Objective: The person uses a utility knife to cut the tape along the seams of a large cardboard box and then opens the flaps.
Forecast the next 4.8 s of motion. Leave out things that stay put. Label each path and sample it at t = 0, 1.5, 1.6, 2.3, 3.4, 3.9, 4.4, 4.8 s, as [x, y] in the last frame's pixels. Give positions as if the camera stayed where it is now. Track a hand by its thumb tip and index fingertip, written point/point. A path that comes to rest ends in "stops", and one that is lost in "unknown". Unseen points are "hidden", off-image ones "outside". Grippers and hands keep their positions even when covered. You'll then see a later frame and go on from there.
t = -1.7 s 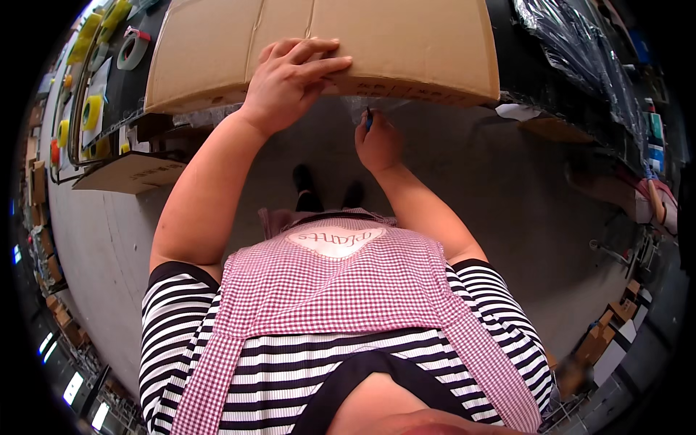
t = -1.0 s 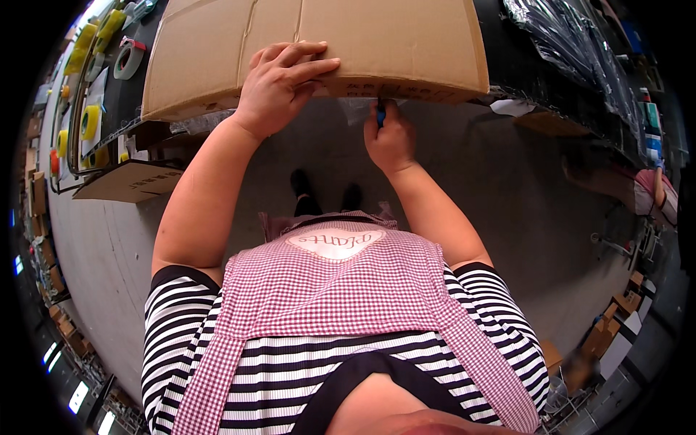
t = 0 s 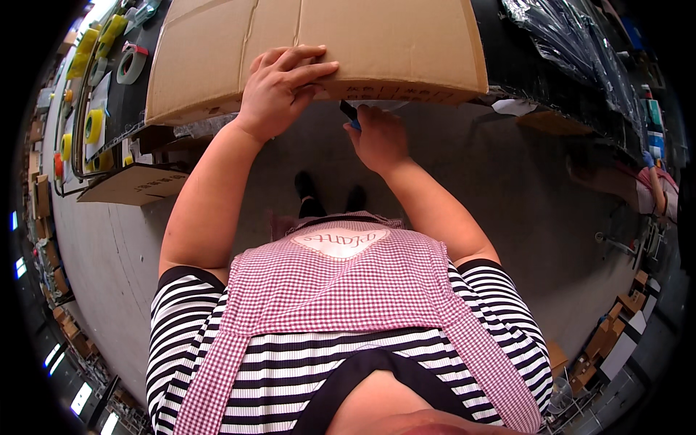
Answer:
blue utility knife: [353, 119] [399, 115] [397, 112] [401, 129] [404, 135] [423, 116] [432, 131] [443, 117]
right hand: [347, 126]/[362, 119] [386, 117]/[394, 104] [386, 114]/[393, 102] [393, 129]/[393, 126] [395, 135]/[399, 134] [414, 111]/[417, 106] [424, 127]/[424, 124] [436, 112]/[436, 108]

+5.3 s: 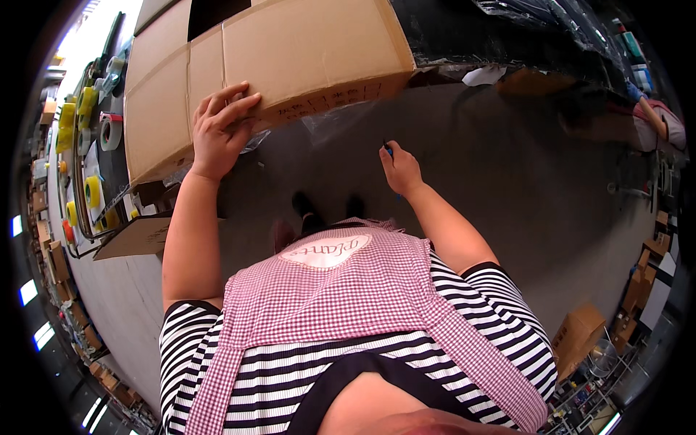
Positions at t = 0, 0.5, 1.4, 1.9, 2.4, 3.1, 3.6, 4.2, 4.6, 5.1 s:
blue utility knife: [388, 150] [379, 142] [318, 112] [317, 113] [316, 111] [304, 128] [341, 81] [330, 82] [338, 85] [342, 94]
bunch of peeled cardboard scraps: hidden hidden hidden hidden hidden hidden hidden hidden [302, 167] [297, 142]
left hand: [250, 124]/[258, 101] [249, 121]/[258, 99] [248, 115]/[256, 96] [249, 116]/[256, 96] [249, 117]/[257, 97] [247, 116]/[256, 97] [278, 120]/[281, 112] [285, 140]/[284, 137] [284, 161]/[291, 158] [280, 142]/[280, 130]
right hand: [382, 150]/[386, 149] [369, 143]/[373, 140] [314, 117]/[317, 106] [313, 120]/[316, 107] [314, 118]/[320, 110] [313, 136]/[308, 126] [316, 50]/[315, 60] [307, 53]/[312, 63] [315, 59]/[312, 65] [326, 98]/[326, 98]

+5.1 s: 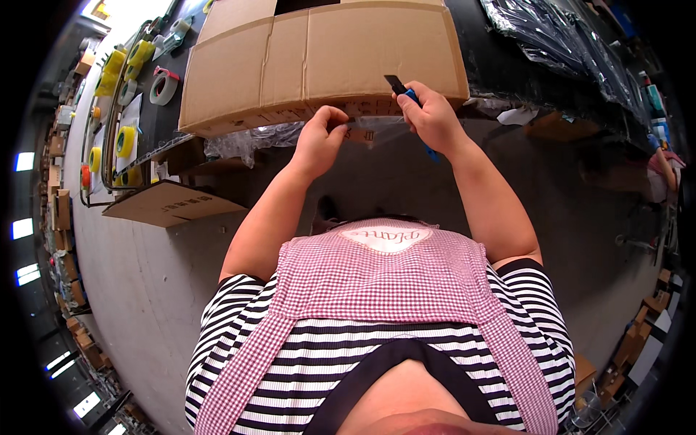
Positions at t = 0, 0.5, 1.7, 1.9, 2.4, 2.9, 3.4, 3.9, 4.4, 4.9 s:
blue utility knife: [412, 101] [399, 121] [401, 115] [399, 112] [424, 100] [425, 91] [423, 98] [426, 98] [431, 115] [416, 117]
bunch of peeled cardboard scraps: [360, 135] [343, 134] hidden hidden hidden hidden hidden [395, 178] [364, 165] hidden
left hand: [345, 131]/[347, 121] [337, 131]/[350, 127] [351, 102]/[355, 88] [351, 102]/[356, 89] [359, 111]/[370, 102] [369, 109]/[369, 106] [369, 116]/[369, 112] [381, 171]/[382, 168] [358, 166]/[369, 162] [369, 104]/[373, 89]
right hand: [399, 101]/[397, 102] [397, 126]/[400, 119] [401, 119]/[399, 109] [400, 116]/[397, 106] [411, 104]/[403, 99] [413, 73]/[415, 83] [412, 70]/[412, 82] [414, 70]/[412, 80] [422, 117]/[420, 105] [414, 119]/[412, 105]

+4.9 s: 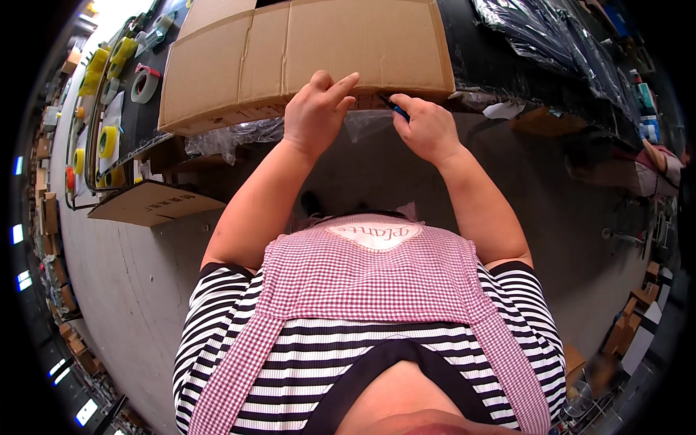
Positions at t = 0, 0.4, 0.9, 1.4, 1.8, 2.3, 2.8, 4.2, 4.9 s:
blue utility knife: [399, 111] [398, 110] [395, 105] [435, 86] [416, 90] [417, 112] [412, 110] [433, 84] [430, 87]
left hand: [350, 99]/[355, 83] [351, 95]/[360, 81] [350, 95]/[360, 81] [364, 102]/[369, 98] [368, 138]/[367, 134] [376, 146]/[357, 142] [366, 93]/[374, 80] [386, 105]/[384, 103] [380, 105]/[382, 101]
right hand: [397, 114]/[395, 99] [399, 113]/[396, 101] [396, 115]/[390, 104] [423, 69]/[414, 66] [407, 59]/[404, 65] [413, 114]/[410, 105] [410, 114]/[410, 103] [421, 59]/[420, 66] [422, 59]/[421, 65]

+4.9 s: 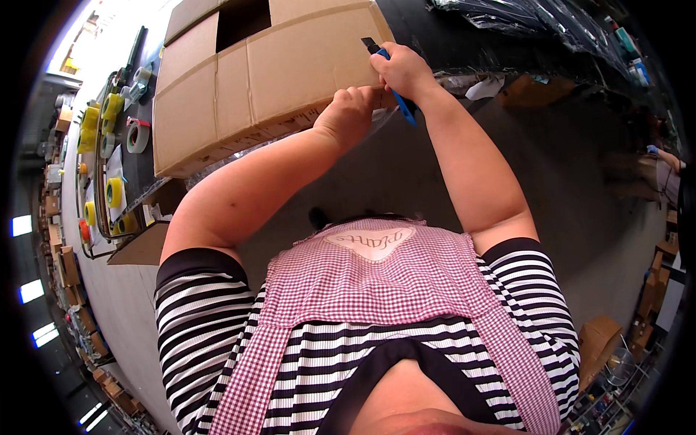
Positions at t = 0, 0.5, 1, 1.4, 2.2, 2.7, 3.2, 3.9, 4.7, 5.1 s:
blue utility knife: [391, 84] [390, 83] [388, 80] [379, 111] [389, 113] [385, 61] [375, 55] [384, 58] [436, 76] [436, 85]
large cardboard box: [269, 74] [269, 74] [269, 74] [269, 74] [269, 74] [269, 74] [269, 74] [269, 74] [259, 83] [260, 86]
bunch of peeled cardboard scraps: hidden hidden [351, 166] hidden hidden hidden hidden [333, 154] [189, 200] hidden
left hand: [348, 113]/[349, 108] [345, 120]/[344, 117] [346, 137]/[351, 134] [308, 106]/[319, 94] [327, 115]/[332, 103] [347, 111]/[347, 109] [344, 130]/[344, 127] [335, 163]/[334, 160] [171, 210]/[180, 203] [177, 215]/[183, 203]
right hand: [375, 58]/[378, 64] [374, 60]/[376, 62] [373, 60]/[375, 58] [377, 114]/[375, 105] [390, 115]/[385, 108] [376, 62]/[377, 54] [374, 61]/[374, 50] [377, 61]/[378, 53] [416, 59]/[415, 62] [411, 67]/[419, 63]

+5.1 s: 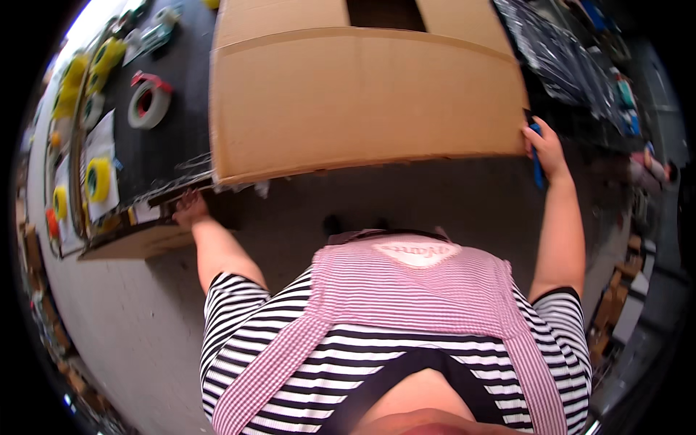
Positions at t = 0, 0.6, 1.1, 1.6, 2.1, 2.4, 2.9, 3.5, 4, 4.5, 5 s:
blue utility knife: [535, 149] [521, 153] [501, 153] [499, 150] [529, 129] [509, 115] [506, 112] [520, 121] [512, 155] [510, 154] [516, 114]
large cardboard box: [368, 85] [404, 74] [404, 74] [404, 74] [404, 74] [404, 74] [404, 74] [404, 74] [404, 74] [404, 74] [411, 64]
left hand: [171, 217]/[176, 200] [449, 194]/[457, 186] [474, 142]/[486, 127] [473, 139]/[485, 125] [479, 155]/[489, 147] [485, 152]/[486, 143] [471, 173]/[480, 170] [465, 181]/[468, 187] [478, 154]/[496, 138] [477, 150]/[495, 138] [407, 156]/[430, 124]
right hand: [523, 128]/[521, 121] [519, 154]/[513, 143] [502, 157]/[496, 145] [501, 156]/[497, 147] [523, 131]/[516, 121] [508, 116]/[501, 111] [507, 114]/[497, 102] [515, 120]/[507, 114] [511, 159]/[508, 147] [511, 159]/[507, 148] [509, 115]/[510, 97]

